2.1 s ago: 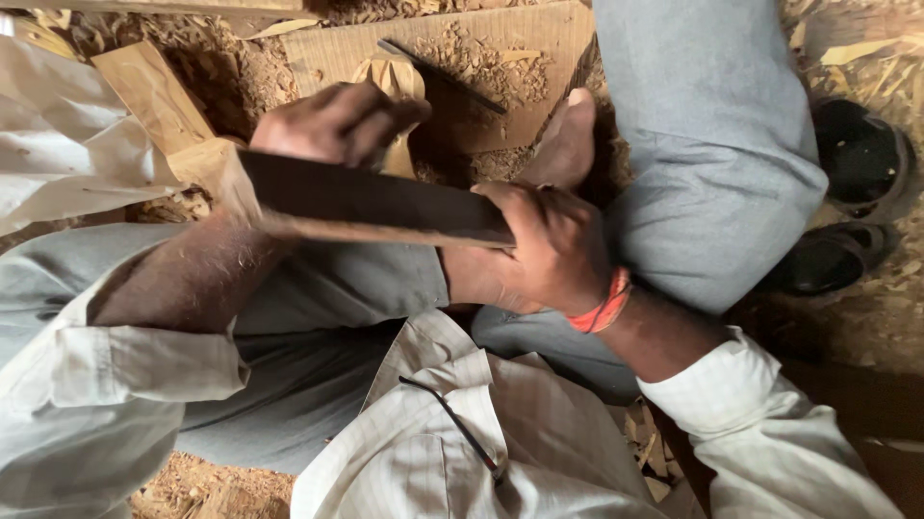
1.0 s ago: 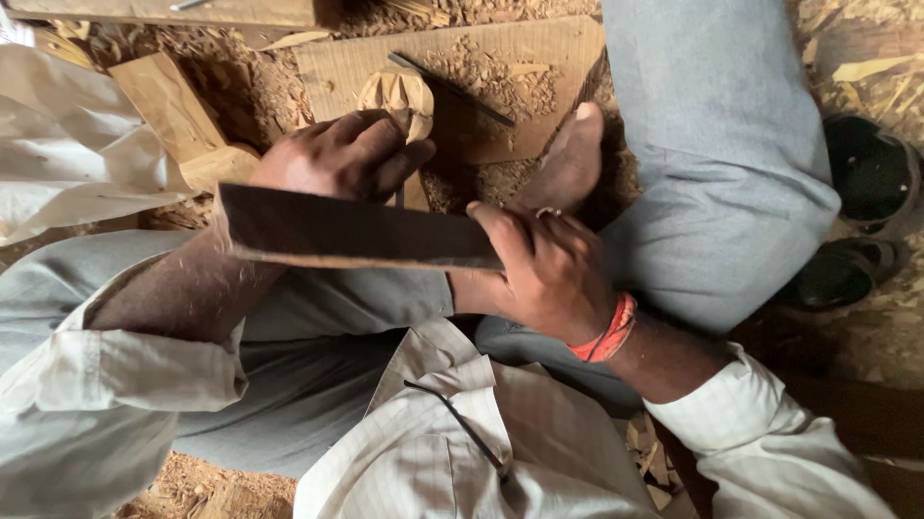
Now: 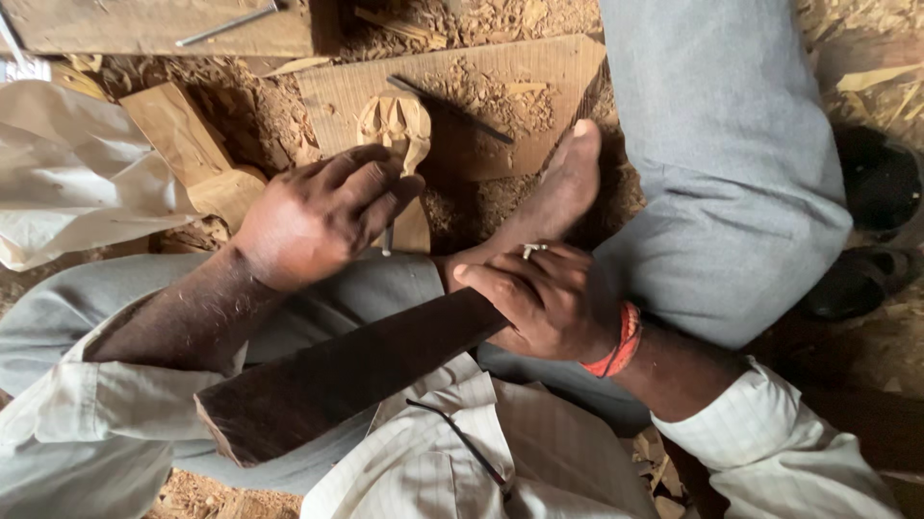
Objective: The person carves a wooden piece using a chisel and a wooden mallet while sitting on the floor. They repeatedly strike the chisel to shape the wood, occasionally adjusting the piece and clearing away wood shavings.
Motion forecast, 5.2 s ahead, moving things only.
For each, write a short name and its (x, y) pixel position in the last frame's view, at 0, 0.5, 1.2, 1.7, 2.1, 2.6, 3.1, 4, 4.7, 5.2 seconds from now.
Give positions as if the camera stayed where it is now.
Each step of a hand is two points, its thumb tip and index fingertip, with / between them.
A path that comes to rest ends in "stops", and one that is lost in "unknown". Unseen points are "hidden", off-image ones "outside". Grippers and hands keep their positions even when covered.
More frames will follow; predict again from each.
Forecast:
dark wooden mallet: (375, 360) (368, 306) (388, 294) (593, 66) (594, 70) (520, 105) (409, 135) (576, 64) (533, 95) (359, 248)
slim silver chisel: (390, 213) (390, 212) (401, 203) (298, 101) (373, 105) (386, 103) (373, 97) (349, 85) (382, 80) hidden
left hand: (373, 208)/(413, 173) (379, 201)/(412, 170) (395, 238)/(410, 163) (330, 107)/(328, 94) (382, 123)/(385, 112) (391, 121)/(385, 107) (372, 117)/(385, 104) (350, 89)/(350, 76) (355, 101)/(368, 81) (359, 128)/(360, 92)
right hand: (466, 314)/(468, 264) (464, 307)/(469, 237) (453, 309)/(476, 241) (542, 161)/(557, 137) (537, 140)/(558, 120) (498, 214)/(534, 149) (456, 224)/(492, 165) (552, 137)/(555, 127) (503, 190)/(546, 136) (422, 311)/(430, 238)

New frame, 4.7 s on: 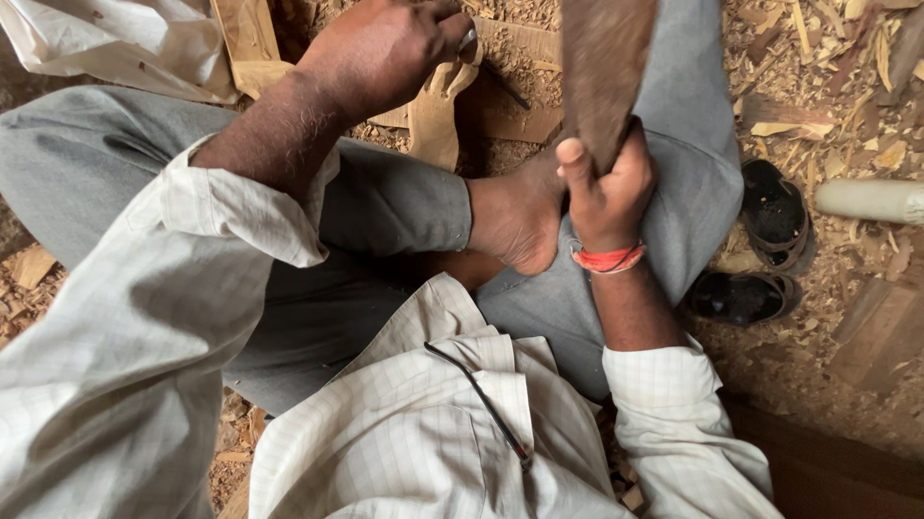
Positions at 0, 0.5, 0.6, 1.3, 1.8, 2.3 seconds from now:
dark wooden mallet: (602, 79) (436, 146) (441, 130) (426, 124) (425, 117) (421, 140)
slim silver chisel: (468, 40) hidden hidden hidden hidden (425, 79)
left hand: (438, 49)/(456, 36) (400, 93)/(412, 63) (394, 80)/(404, 44) (399, 91)/(410, 53) (401, 99)/(412, 66) (424, 85)/(429, 56)
right hand: (558, 145)/(591, 123) (462, 226)/(501, 155) (463, 226)/(495, 153) (462, 222)/(480, 145) (465, 217)/(490, 144) (462, 230)/(487, 163)

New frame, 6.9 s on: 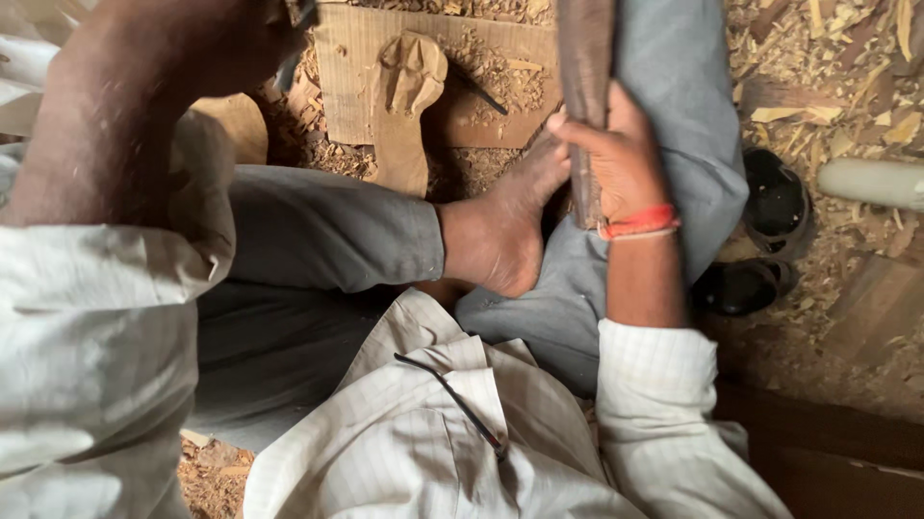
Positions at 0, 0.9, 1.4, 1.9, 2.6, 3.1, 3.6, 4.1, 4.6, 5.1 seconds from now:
dark wooden mallet: (585, 72) (512, 31) (513, 42) (507, 35) (501, 29) (501, 23) (504, 21) (405, 280) (368, 257) (360, 256)
dark flat chisel: hidden hidden outside outside outside outside outside (378, 114) stops
right hand: (556, 115)/(571, 77) (514, 97)/(554, 77) (511, 89)/(543, 63) (510, 94)/(545, 58) (505, 88)/(539, 39) (504, 85)/(540, 38) (494, 94)/(539, 40) (459, 223)/(479, 171) (433, 230)/(430, 176) (431, 234)/(425, 176)

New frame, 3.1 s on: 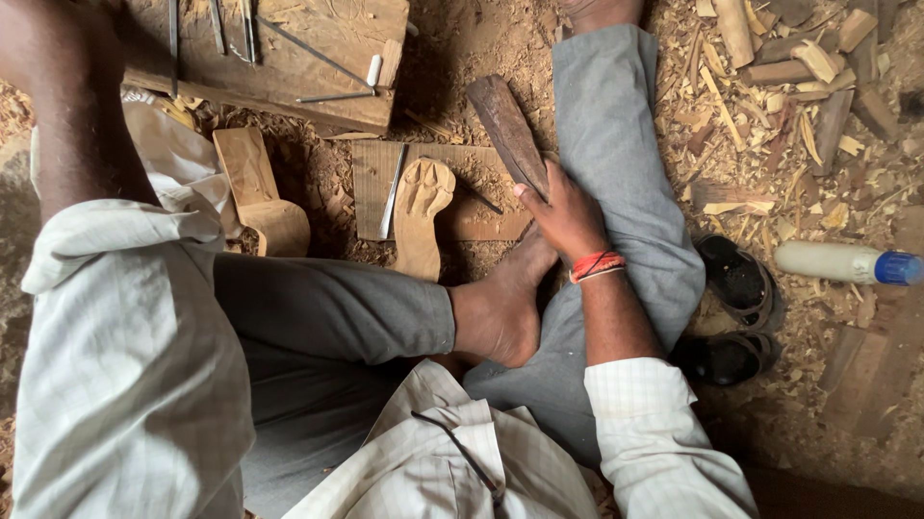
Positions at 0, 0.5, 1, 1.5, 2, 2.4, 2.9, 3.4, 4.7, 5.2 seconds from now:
dark wooden mallet: (514, 144) (516, 143) (444, 330) (417, 311) (410, 311) (410, 270) (408, 302) (405, 277) (398, 325) (400, 327)
dark flat chisel: (202, 69) (316, 141) (427, 209) (426, 209) (429, 208) (429, 202) (430, 210) (426, 209) (421, 199) (431, 208)
right hand: (518, 187)/(545, 153) (511, 194)/(544, 155) (485, 288)/(500, 247) (466, 292)/(464, 252) (464, 296)/(460, 251) (479, 266)/(460, 233) (470, 275)/(459, 244) (478, 267)/(460, 234) (457, 301)/(448, 259) (461, 314)/(465, 255)

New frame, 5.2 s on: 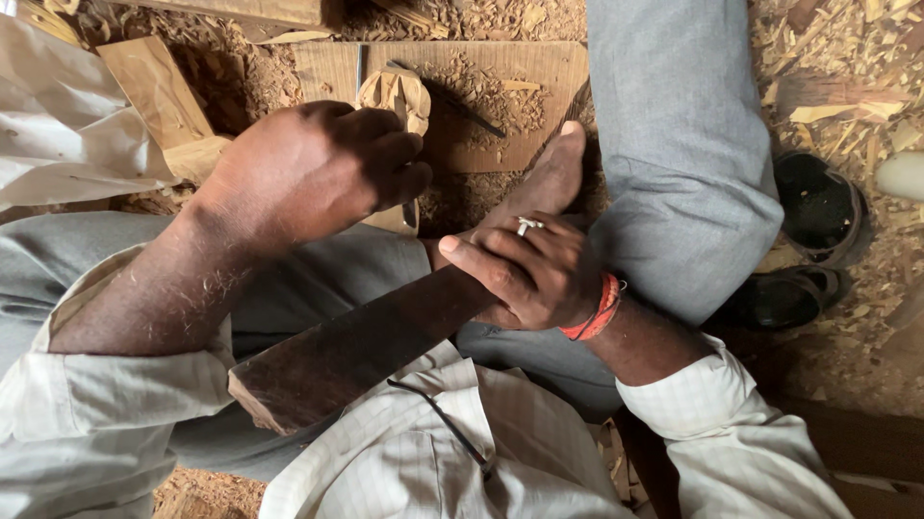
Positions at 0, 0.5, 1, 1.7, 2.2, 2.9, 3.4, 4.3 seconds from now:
dark wooden mallet: (375, 343) (374, 336) (362, 316) (365, 250) (368, 229) (348, 243) (330, 281) (734, 153)
dark flat chisel: (404, 166) (402, 174) (398, 166) (391, 153) (377, 169) (362, 156) (346, 117) (335, 95)
left hand: (385, 176)/(408, 163) (377, 182)/(416, 173) (378, 179)/(409, 157) (356, 172)/(390, 156) (351, 176)/(412, 152) (349, 195)/(382, 119) (368, 123)/(372, 101) (401, 94)/(380, 114)
right hand: (454, 312)/(452, 240) (461, 319)/(468, 233) (451, 312)/(464, 226) (440, 297)/(472, 200) (431, 292)/(464, 200) (427, 306)/(455, 215) (414, 331)/(430, 239) (720, 192)/(717, 153)

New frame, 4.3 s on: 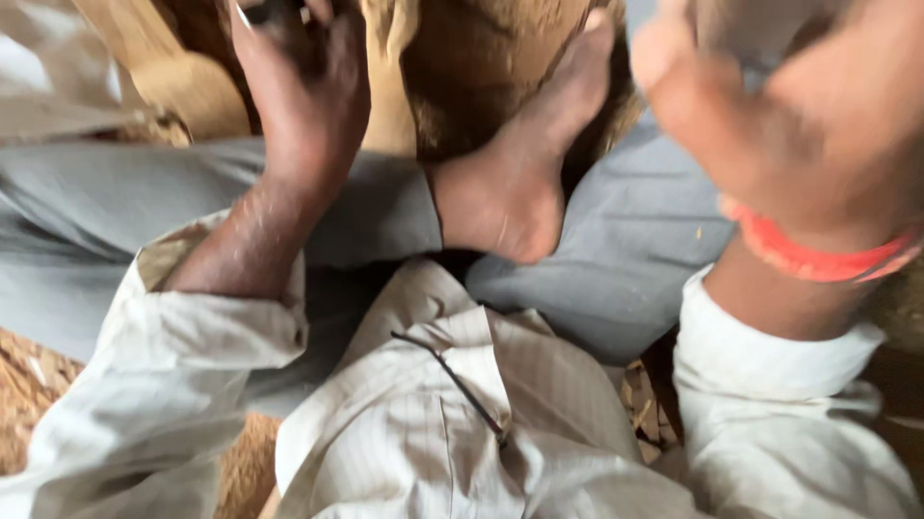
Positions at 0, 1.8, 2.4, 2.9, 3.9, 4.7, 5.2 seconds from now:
dark wooden mallet: (758, 29) hidden hidden hidden hidden (621, 76) (550, 61)
right hand: (738, 84)/(736, 35) (573, 114)/(577, 84) (600, 99)/(604, 71) (594, 96)/(601, 67) (591, 94)/(598, 69) (564, 5)/outside outside

